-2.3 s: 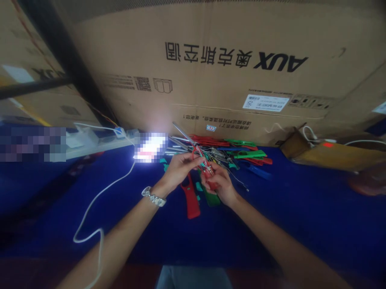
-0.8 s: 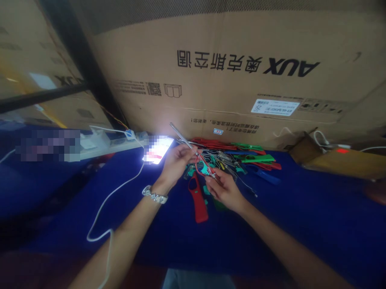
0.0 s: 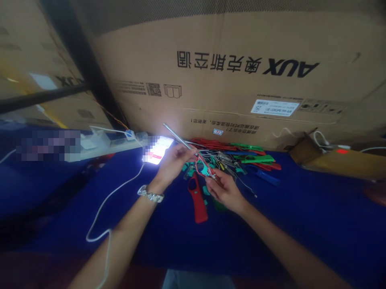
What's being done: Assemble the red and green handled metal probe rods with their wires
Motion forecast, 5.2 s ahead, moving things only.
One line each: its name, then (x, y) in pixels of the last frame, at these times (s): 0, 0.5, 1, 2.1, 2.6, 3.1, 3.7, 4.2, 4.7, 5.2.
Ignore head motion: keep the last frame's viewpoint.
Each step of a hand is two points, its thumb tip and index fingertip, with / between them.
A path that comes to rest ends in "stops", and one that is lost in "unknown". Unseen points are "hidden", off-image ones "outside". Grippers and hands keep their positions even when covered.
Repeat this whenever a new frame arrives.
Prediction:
red lighter body with metal rod: (200, 159) (200, 159) (202, 159) (200, 160) (196, 159) (185, 154) (186, 155) (193, 156) stops
red plastic handle shell: (198, 201) (198, 201) (198, 201) (198, 201) (198, 201) (197, 194) (204, 167) (203, 163) (203, 164) (207, 167)
left hand: (198, 150)/(196, 150) (198, 149)/(190, 138) (201, 157)/(200, 144) (201, 151)/(199, 152) (196, 150)/(194, 153) (186, 145)/(182, 148) (188, 147)/(184, 151) (191, 152)/(189, 152) (191, 147)/(194, 149) (195, 151)/(197, 147)
right hand: (204, 179)/(208, 182) (205, 177)/(209, 181) (206, 177)/(209, 181) (204, 179)/(207, 182) (203, 175)/(206, 167) (192, 197)/(202, 191) (206, 175)/(204, 167) (209, 171)/(202, 156) (209, 171)/(203, 157) (206, 175)/(205, 167)

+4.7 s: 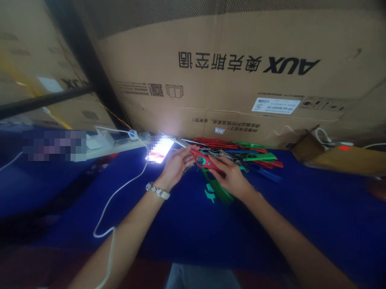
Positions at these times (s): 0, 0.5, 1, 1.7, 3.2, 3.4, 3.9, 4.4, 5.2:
red lighter body with metal rod: (195, 155) (198, 155) (199, 155) (196, 154) (191, 156) (189, 156) (195, 166) stops
red plastic handle shell: (206, 161) (210, 164) (210, 166) (204, 165) (198, 164) (197, 160) (212, 169) (217, 172) (217, 172)
red plastic handle shell: hidden hidden hidden hidden (209, 142) (209, 142) (209, 142) (210, 139) (219, 153)
left hand: (194, 145)/(197, 148) (198, 149)/(200, 146) (201, 155)/(205, 152) (194, 143)/(201, 149) (182, 145)/(194, 151) (179, 145)/(191, 151) (182, 141)/(188, 151) (185, 142)/(190, 152) (187, 143)/(193, 149)
right hand: (212, 169)/(206, 155) (209, 173)/(208, 165) (205, 174)/(210, 179) (203, 175)/(204, 178) (201, 173)/(195, 159) (207, 170)/(199, 156) (214, 163)/(211, 155) (219, 142)/(217, 140) (219, 148)/(213, 144)

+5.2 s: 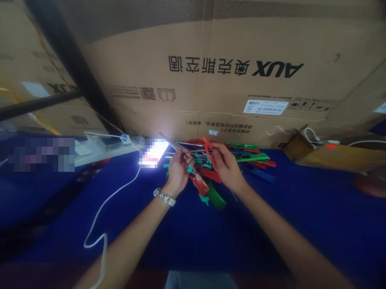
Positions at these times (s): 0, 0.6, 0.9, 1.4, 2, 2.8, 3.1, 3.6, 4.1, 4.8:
red lighter body with metal rod: (190, 169) (186, 159) (184, 159) (186, 156) (192, 158) (193, 157) (191, 157) (191, 157) (193, 158) (196, 158)
red plastic handle shell: (211, 156) (194, 166) (192, 167) (195, 168) (201, 168) (200, 167) (200, 168) (199, 167) (197, 168) (201, 168)
left hand: (180, 146)/(186, 152) (183, 145)/(190, 148) (183, 145)/(192, 148) (179, 142)/(187, 144) (192, 154)/(197, 151) (193, 150)/(197, 152) (189, 147)/(193, 150) (192, 148)/(196, 151) (195, 150)/(198, 152) (200, 154)/(205, 159)
right hand: (212, 151)/(206, 147) (190, 172)/(192, 156) (190, 174)/(191, 154) (193, 173)/(193, 156) (197, 171)/(197, 159) (198, 173)/(196, 173) (195, 170)/(199, 179) (194, 171)/(193, 175) (194, 173)/(190, 167) (196, 171)/(193, 163)

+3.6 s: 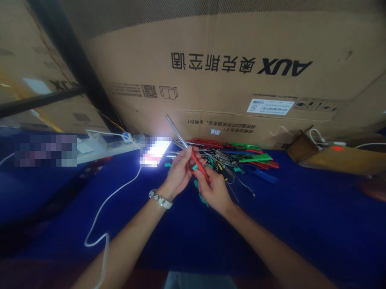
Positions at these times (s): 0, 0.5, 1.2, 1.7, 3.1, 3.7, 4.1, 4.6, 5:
red lighter body with metal rod: (194, 157) (195, 158) (198, 158) (187, 166) (203, 173) (203, 173) (203, 173) (204, 175) (205, 175)
red plastic handle shell: (201, 168) (200, 169) (203, 169) (177, 185) (190, 190) stops
left hand: (194, 148)/(198, 151) (197, 150)/(201, 152) (203, 155)/(207, 159) (195, 156)/(194, 165) (206, 165)/(210, 182) (204, 165)/(209, 181) (205, 165)/(207, 182) (206, 167)/(211, 180) (206, 166)/(212, 181)
right hand: (196, 171)/(195, 175) (196, 173)/(192, 167) (198, 171)/(195, 163) (211, 158)/(208, 164) (214, 155)/(209, 163) (214, 156)/(207, 164) (212, 158)/(206, 166) (212, 159)/(208, 168) (214, 161)/(210, 171)

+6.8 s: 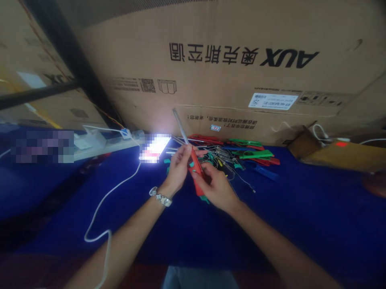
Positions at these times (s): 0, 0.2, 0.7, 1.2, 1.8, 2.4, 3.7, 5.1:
red lighter body with metal rod: (194, 156) (192, 156) (188, 157) (187, 158) (188, 160) (185, 152) (179, 159) (182, 164)
red plastic handle shell: (197, 171) (198, 168) (198, 168) (197, 166) (200, 170) (195, 167) (189, 172) (192, 174)
left hand: (194, 145)/(197, 150) (190, 142)/(193, 149) (183, 141)/(185, 148) (181, 143)/(182, 150) (181, 141)/(183, 148) (174, 140)/(187, 156) (149, 136)/(179, 158) (174, 131)/(176, 154)
right hand: (195, 173)/(194, 172) (199, 169)/(195, 171) (194, 173)/(198, 167) (198, 169)/(201, 165) (192, 177)/(199, 182) (193, 173)/(195, 174) (190, 179)/(193, 179) (194, 180)/(193, 175)

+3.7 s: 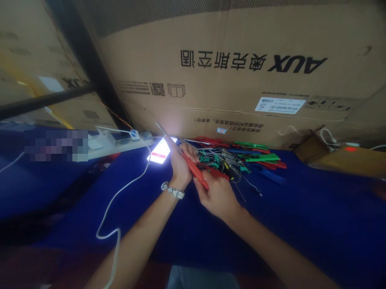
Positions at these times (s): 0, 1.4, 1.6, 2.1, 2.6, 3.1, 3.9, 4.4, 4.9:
red lighter body with metal rod: (187, 160) (190, 165) (189, 161) (193, 157) (200, 157) (200, 149) (214, 166) (214, 167) (202, 151)
red plastic handle shell: (197, 173) (199, 174) (199, 172) (201, 171) (208, 172) (198, 156) (208, 172) (208, 172) (192, 177)
left hand: (160, 137)/(188, 159) (183, 132)/(185, 155) (181, 134)/(188, 158) (186, 137)/(201, 162) (214, 149)/(213, 156) (209, 149)/(208, 156) (216, 172)/(212, 173) (215, 172)/(211, 175) (209, 151)/(210, 163)
right hand: (197, 180)/(200, 180) (201, 180)/(200, 176) (201, 179)/(199, 175) (202, 182)/(199, 174) (208, 177)/(210, 167) (207, 172)/(214, 171) (227, 152)/(224, 168) (224, 154)/(223, 176) (215, 161)/(214, 163)

